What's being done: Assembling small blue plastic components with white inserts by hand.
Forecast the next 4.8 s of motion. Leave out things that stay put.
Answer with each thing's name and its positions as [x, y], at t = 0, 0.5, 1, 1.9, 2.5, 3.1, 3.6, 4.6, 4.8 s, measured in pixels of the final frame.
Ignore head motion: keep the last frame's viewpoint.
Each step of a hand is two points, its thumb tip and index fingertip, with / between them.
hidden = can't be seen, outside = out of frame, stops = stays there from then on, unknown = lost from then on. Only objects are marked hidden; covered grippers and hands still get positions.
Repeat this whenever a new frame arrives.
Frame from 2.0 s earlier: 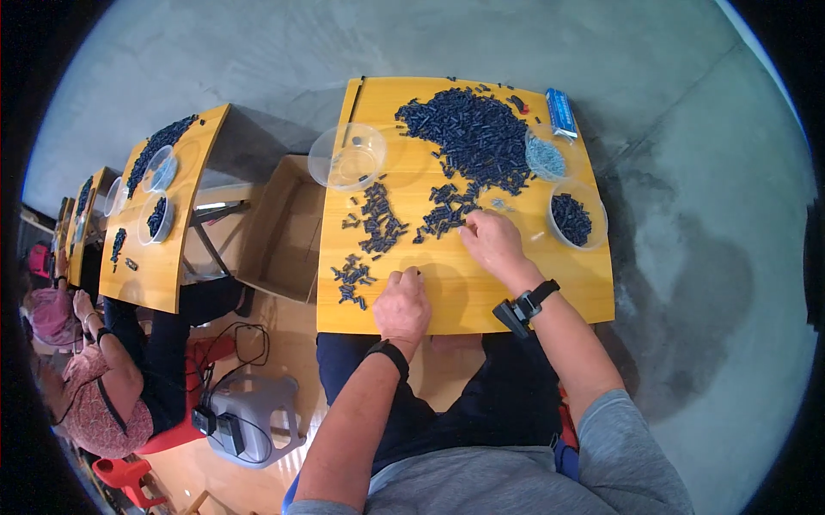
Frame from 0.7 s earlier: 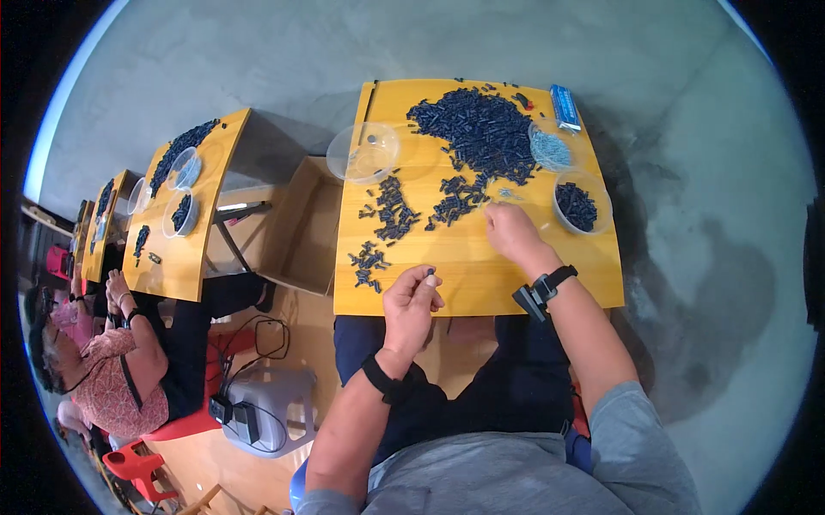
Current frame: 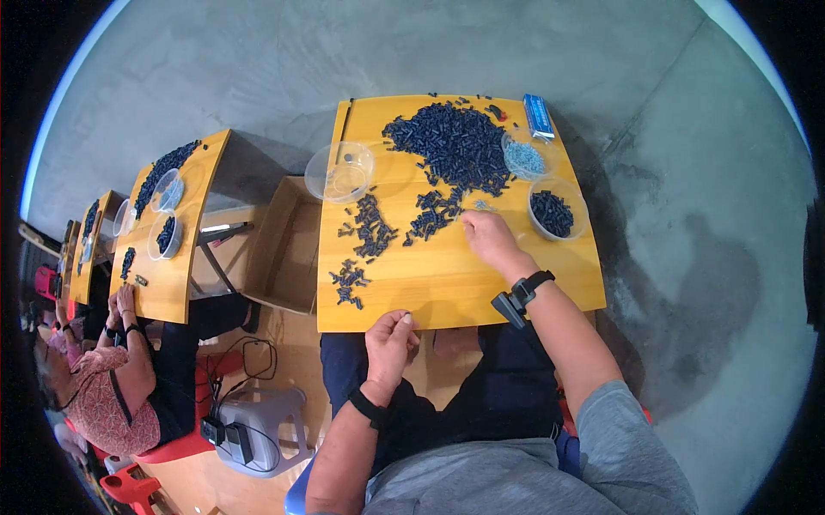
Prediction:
dark blue plastic housing: hidden hidden hidden [415, 320] [419, 323] [421, 335] [421, 334] [425, 342] [426, 344]
left hand: [407, 318]/[414, 319] [411, 320]/[415, 321] [412, 322]/[415, 320] [414, 328]/[421, 320] [416, 330]/[422, 315] [413, 329]/[418, 326] [414, 335]/[417, 334] [428, 344]/[436, 348] [427, 347]/[433, 345]
right hand: [468, 225]/[466, 224] [461, 222]/[461, 222] [461, 225]/[462, 224] [464, 264]/[461, 270] [439, 325]/[434, 327] [432, 344]/[427, 341] [432, 337]/[427, 342] [430, 339]/[427, 344] [439, 332]/[437, 335]

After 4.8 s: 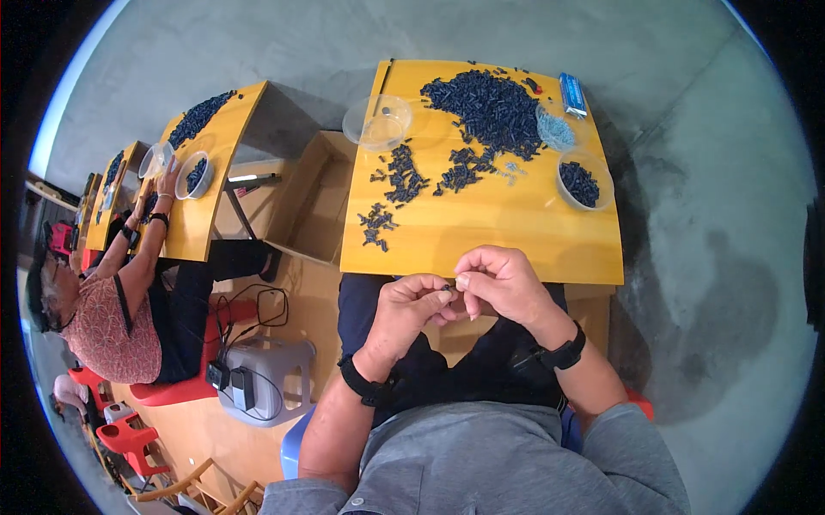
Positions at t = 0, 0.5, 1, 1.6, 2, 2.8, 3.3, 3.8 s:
right hand: [462, 275]/[460, 279] [459, 286]/[455, 293] [461, 292]/[463, 296] [457, 277]/[452, 283] [461, 284]/[453, 285] [459, 301]/[449, 293] [442, 202]/[438, 196] [442, 198]/[438, 197]

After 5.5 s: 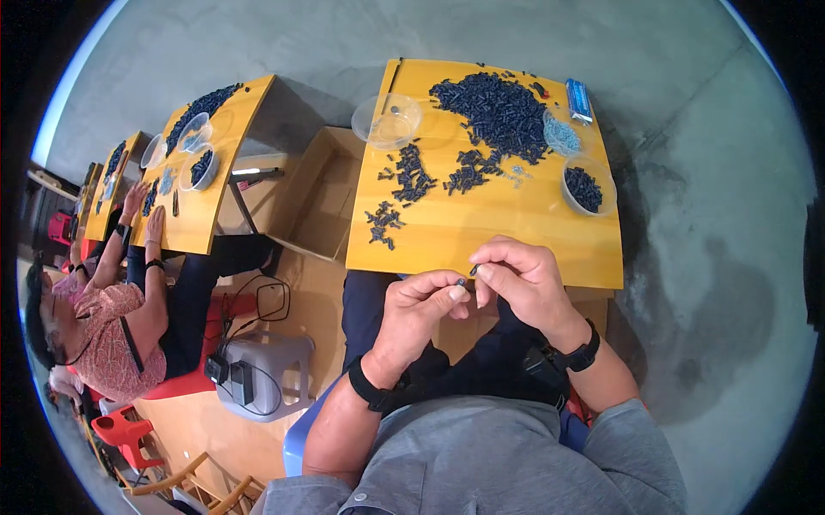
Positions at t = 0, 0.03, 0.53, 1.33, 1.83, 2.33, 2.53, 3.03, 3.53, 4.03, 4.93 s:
right hand: [485, 269]/[474, 265] [485, 271]/[473, 266] [482, 279]/[470, 278] [479, 276]/[465, 276] [478, 277]/[467, 275] [481, 280]/[466, 279] [478, 286]/[464, 283] [474, 283]/[461, 283] [481, 292]/[467, 285] [490, 260]/[471, 299] [463, 279]/[468, 285]

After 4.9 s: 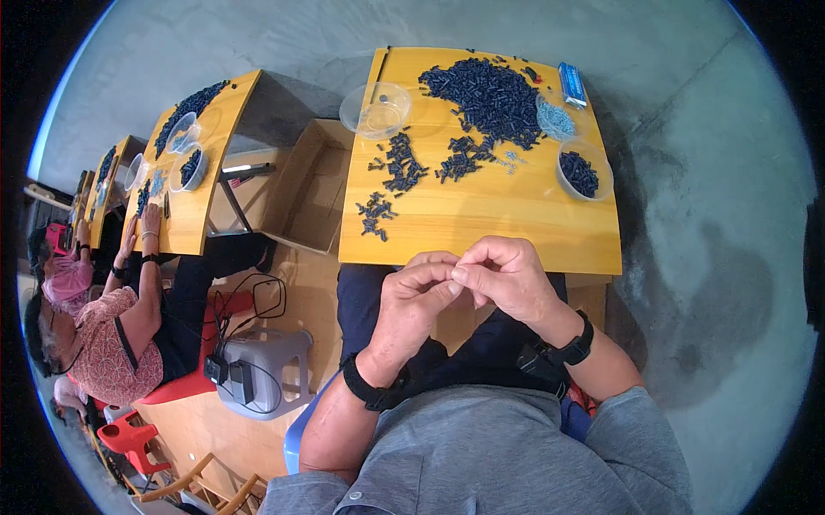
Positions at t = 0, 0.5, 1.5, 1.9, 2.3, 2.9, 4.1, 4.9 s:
left hand: [461, 286]/[467, 278] [460, 281]/[465, 271] [462, 294]/[471, 286] [466, 293]/[476, 284] [457, 292]/[469, 280] [447, 287]/[459, 273] [426, 288]/[428, 283] [406, 287]/[410, 283]
right hand: [458, 270]/[463, 276] [463, 262]/[465, 270] [469, 250]/[475, 310] [467, 259]/[478, 311] [451, 267]/[453, 309] [470, 245]/[460, 307] [512, 176]/[513, 173] [462, 189]/[467, 184]

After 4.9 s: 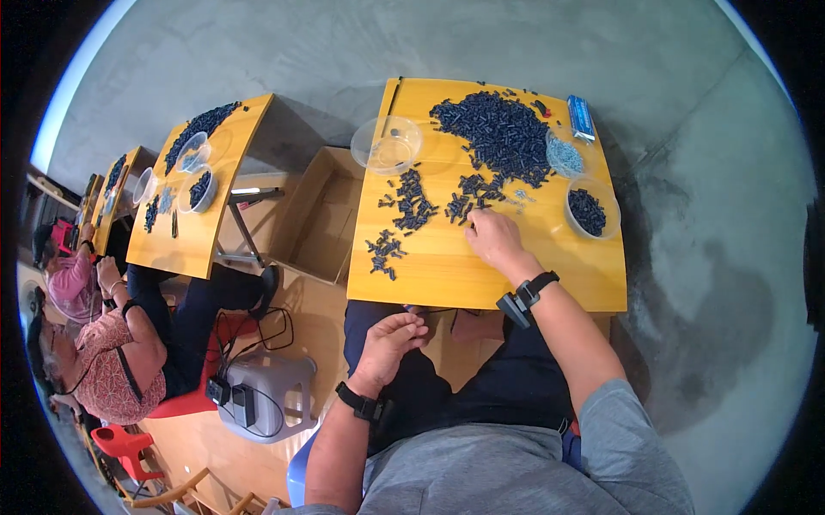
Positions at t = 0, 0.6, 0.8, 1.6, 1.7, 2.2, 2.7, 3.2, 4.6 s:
dark blue plastic housing: hidden [465, 229] [466, 228] [466, 261] [461, 274] hidden hidden hidden [454, 316]
left hand: [413, 325]/[417, 320] [411, 326]/[416, 318] [411, 326]/[416, 318] [426, 310]/[433, 304] [433, 299]/[440, 292] [448, 313]/[455, 320] [444, 328]/[448, 333] [451, 340]/[456, 343] [451, 323]/[459, 321]
right hand: [471, 227]/[475, 221] [474, 232]/[473, 225] [471, 233]/[473, 227] [465, 270]/[464, 261] [463, 282]/[465, 273] [456, 322]/[461, 315] [524, 224]/[525, 226] [521, 217]/[521, 217] [486, 285]/[478, 284]

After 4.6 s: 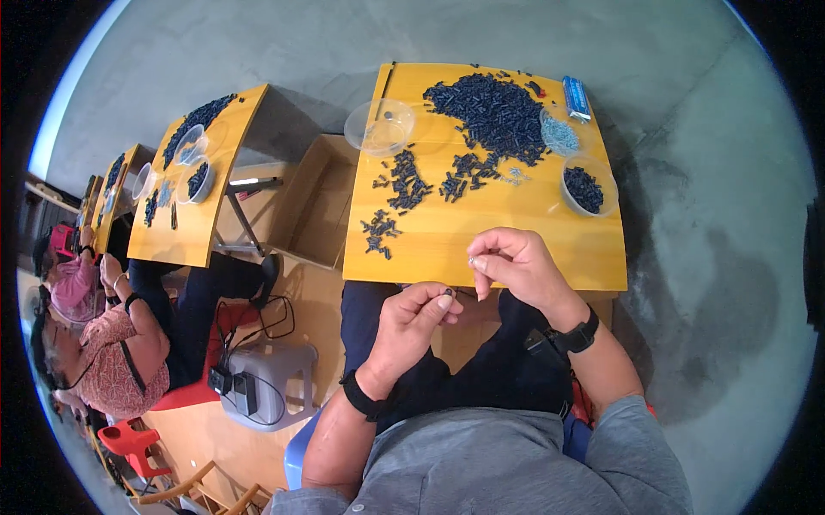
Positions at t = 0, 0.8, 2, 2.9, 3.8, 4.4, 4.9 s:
dark blue plastic housing: [449, 292] [455, 308] hidden [450, 304] [444, 293] [449, 303] [450, 306]
tiny pale blue insert: [470, 259] [460, 308] hidden hidden hidden hidden hidden
slim dark blue plastic piece: hidden hidden hidden hidden [463, 249] [453, 295] [454, 302]
left hand: [446, 299]/[454, 297] [453, 315]/[462, 312] [454, 318]/[467, 317] [449, 311]/[454, 314] [442, 301]/[451, 297] [446, 311]/[455, 310] [448, 314]/[457, 310]
right hand: [480, 259]/[472, 259] [474, 304]/[463, 309] [472, 316]/[463, 311] [462, 203]/[457, 201] [477, 238]/[466, 246] [464, 275]/[459, 290] [460, 284]/[453, 295]

